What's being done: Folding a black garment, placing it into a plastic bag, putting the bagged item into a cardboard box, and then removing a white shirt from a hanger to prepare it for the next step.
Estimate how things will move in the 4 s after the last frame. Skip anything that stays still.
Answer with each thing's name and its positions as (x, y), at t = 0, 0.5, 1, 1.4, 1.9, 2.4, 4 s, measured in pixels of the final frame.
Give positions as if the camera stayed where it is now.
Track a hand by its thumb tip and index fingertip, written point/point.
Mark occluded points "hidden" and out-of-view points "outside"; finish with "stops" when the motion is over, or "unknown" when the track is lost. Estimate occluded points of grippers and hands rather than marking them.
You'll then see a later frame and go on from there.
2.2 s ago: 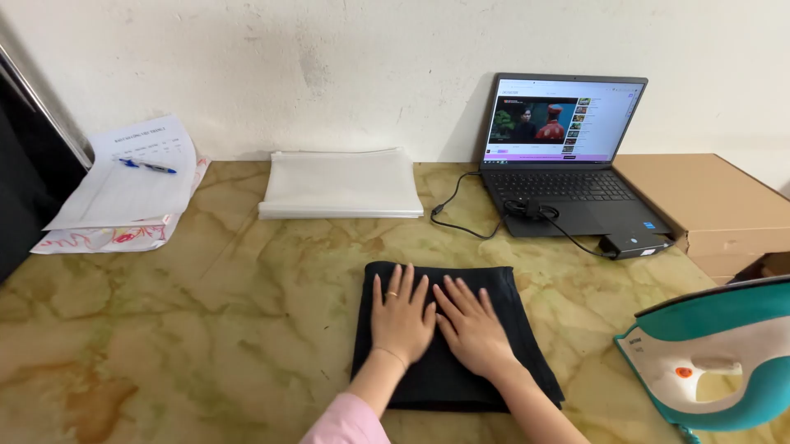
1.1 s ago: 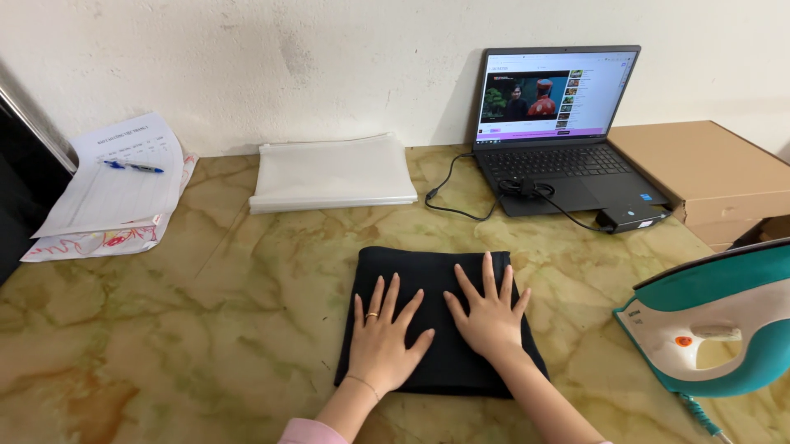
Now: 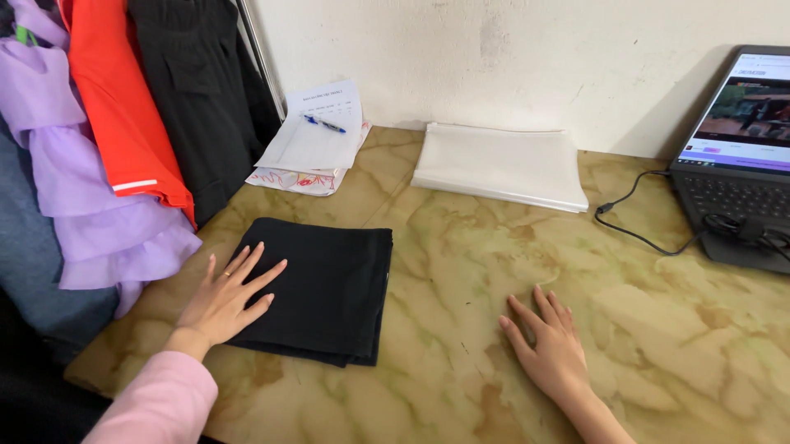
folded black garment: (309, 290) (292, 278) (242, 270) (256, 275) stops
clear plastic zip bag: (500, 164) (500, 164) (500, 164) (500, 164) (500, 162) (503, 159) (499, 245)
left hand: (269, 297)/(283, 264) (377, 307)/(378, 274) (332, 303)/(332, 265) (412, 184)/(406, 182) (426, 164)/(413, 169) (424, 149)/(420, 155) (413, 256)/(418, 260)
right hand: (504, 322)/(511, 301) (508, 320)/(512, 302) (528, 310)/(526, 299) (566, 273)/(555, 276) (578, 235)/(572, 246) (576, 234)/(568, 245) (501, 201)/(504, 189)

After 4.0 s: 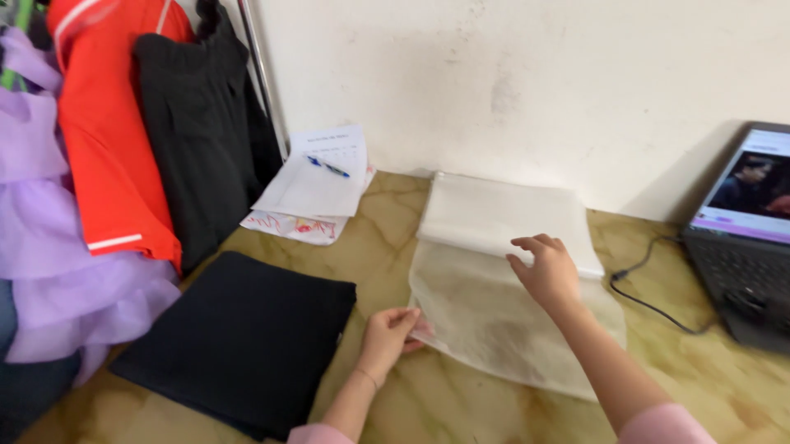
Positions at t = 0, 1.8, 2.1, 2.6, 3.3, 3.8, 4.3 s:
clear plastic zip bag: (512, 308) (526, 412) (545, 410) (528, 305) (529, 292) (534, 301) (525, 287)
right hand: (511, 257)/(514, 244) (569, 371)/(638, 349) (626, 348)/(630, 338) (608, 218)/(631, 198) (567, 430)/(567, 388) outside/(664, 401) (675, 423)/(664, 407)

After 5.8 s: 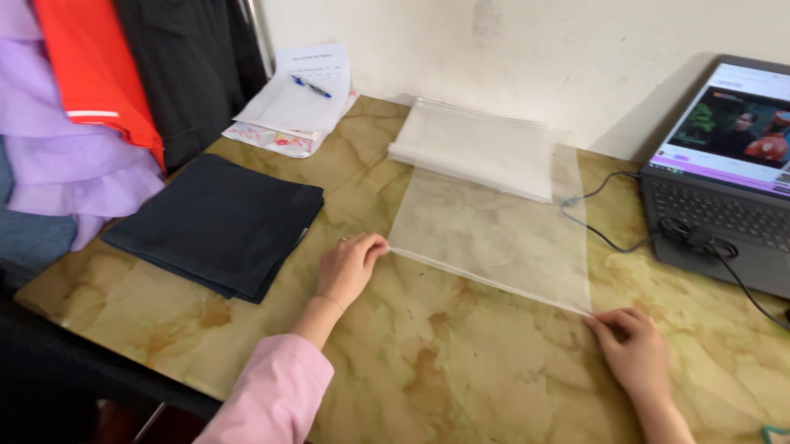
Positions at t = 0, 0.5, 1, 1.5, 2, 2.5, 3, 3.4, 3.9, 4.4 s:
folded black garment: (220, 226) (220, 226) (242, 227) (238, 249) (293, 303) (556, 395) (607, 423) (604, 429) (625, 425) (632, 431)
clear plastic zip bag: (494, 216) (484, 217) (484, 217) (484, 217) (484, 217) (484, 217) (474, 220) (481, 248) (482, 247) (487, 248)
left hand: (379, 249)/(382, 246) (215, 277)/(221, 280) (162, 271)/(158, 276) (152, 267)/(153, 269) (217, 294)/(224, 289) (440, 307)/(447, 297) (473, 282)/(470, 284) (527, 291)/(526, 293) (468, 348)/(473, 345) (465, 353)/(471, 352)
right hand: (590, 320)/(591, 323) (404, 237)/(400, 220) (265, 180)/(292, 165) (275, 219)/(293, 214) (348, 295)/(346, 269) (627, 443)/(622, 414) outside/(672, 438) outside outside/(760, 419) (538, 441)/(523, 390)

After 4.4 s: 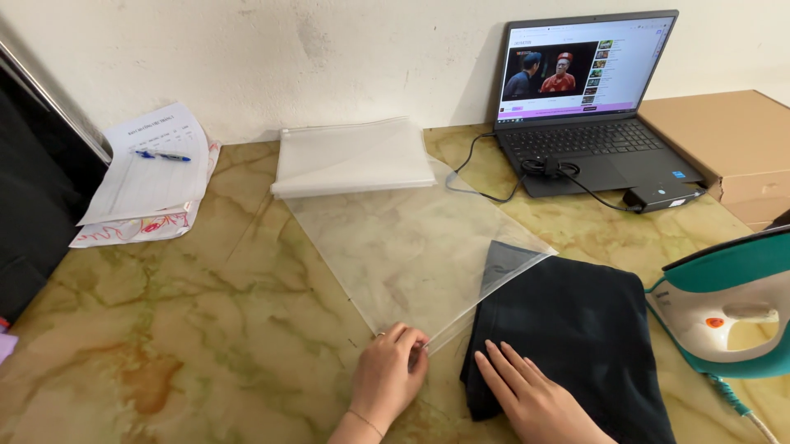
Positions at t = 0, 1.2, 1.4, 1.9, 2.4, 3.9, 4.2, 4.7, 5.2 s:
folded black garment: (568, 348) (531, 326) (534, 327) (520, 321) (512, 325) (453, 324) (439, 329) (436, 341) (364, 285)
clear plastic zip bag: (407, 244) (408, 242) (409, 242) (391, 250) (387, 255) (326, 294) (375, 293) (385, 287) (375, 278)
left hand: (422, 352)/(427, 349) (422, 337)/(416, 327) (419, 334)/(417, 337) (429, 352)/(433, 338) (428, 361)/(444, 333) (451, 237)/(461, 242) (528, 262)/(535, 266) (384, 425)/(378, 387) (350, 427)/(361, 386)
right hand: (510, 394)/(480, 359) (449, 337)/(445, 300) (449, 330)/(444, 294) (436, 353)/(406, 328) (616, 363)/(606, 349) (488, 351)/(481, 344) (489, 360)/(477, 348) (477, 350)/(459, 347) (394, 290)/(384, 295)

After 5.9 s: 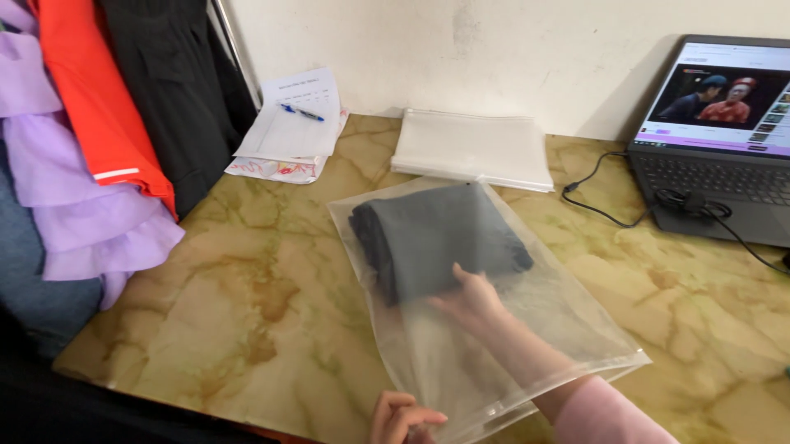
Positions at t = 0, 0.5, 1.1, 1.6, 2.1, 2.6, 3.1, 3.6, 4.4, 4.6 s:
folded black garment: (438, 241) (385, 244) (358, 245) (358, 245) (358, 245) (358, 245) (358, 245) (358, 245) (384, 279) (442, 336)
clear plastic zip bag: (475, 308) (445, 303) (411, 296) (419, 300) (429, 292) (415, 295) (395, 309) (406, 329) (406, 350) (442, 375)
right hand: (455, 265)/(459, 269) (411, 268)/(420, 258) (442, 299)/(432, 289) outside/(482, 430) outside/(437, 435) (498, 392)/(489, 378) (570, 355)/(568, 345) (574, 340)/(565, 310) (516, 365)/(486, 352) (608, 430)/(587, 443)

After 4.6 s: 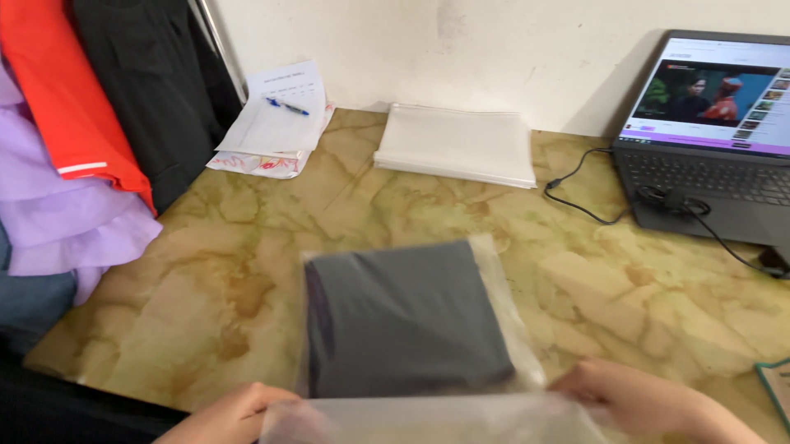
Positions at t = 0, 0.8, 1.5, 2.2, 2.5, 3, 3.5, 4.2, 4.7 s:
folded black garment: (405, 323) (433, 351) (433, 351) (433, 351) (433, 351) (425, 350) (424, 227) (420, 322) (420, 322)
clear plastic zip bag: (413, 364) (445, 368) (434, 359) (431, 349) (434, 350) (435, 351) (434, 224) (426, 323) (426, 323)
left hand: (293, 412)/(310, 413) (330, 380)/(307, 356) (420, 335)/(390, 288) (415, 331)/(386, 289) (369, 321)/(335, 288) (330, 295)/(313, 283) (311, 215)/(290, 200) (340, 308)/(338, 280) (424, 282)/(406, 247)
right hand: (570, 417)/(550, 430) (560, 368)/(574, 341) (446, 349)/(442, 297) (441, 338)/(434, 290) (499, 304)/(501, 274) (515, 287)/(521, 290) (572, 212)/(570, 199) (531, 326)/(522, 302) (432, 290)/(448, 254)

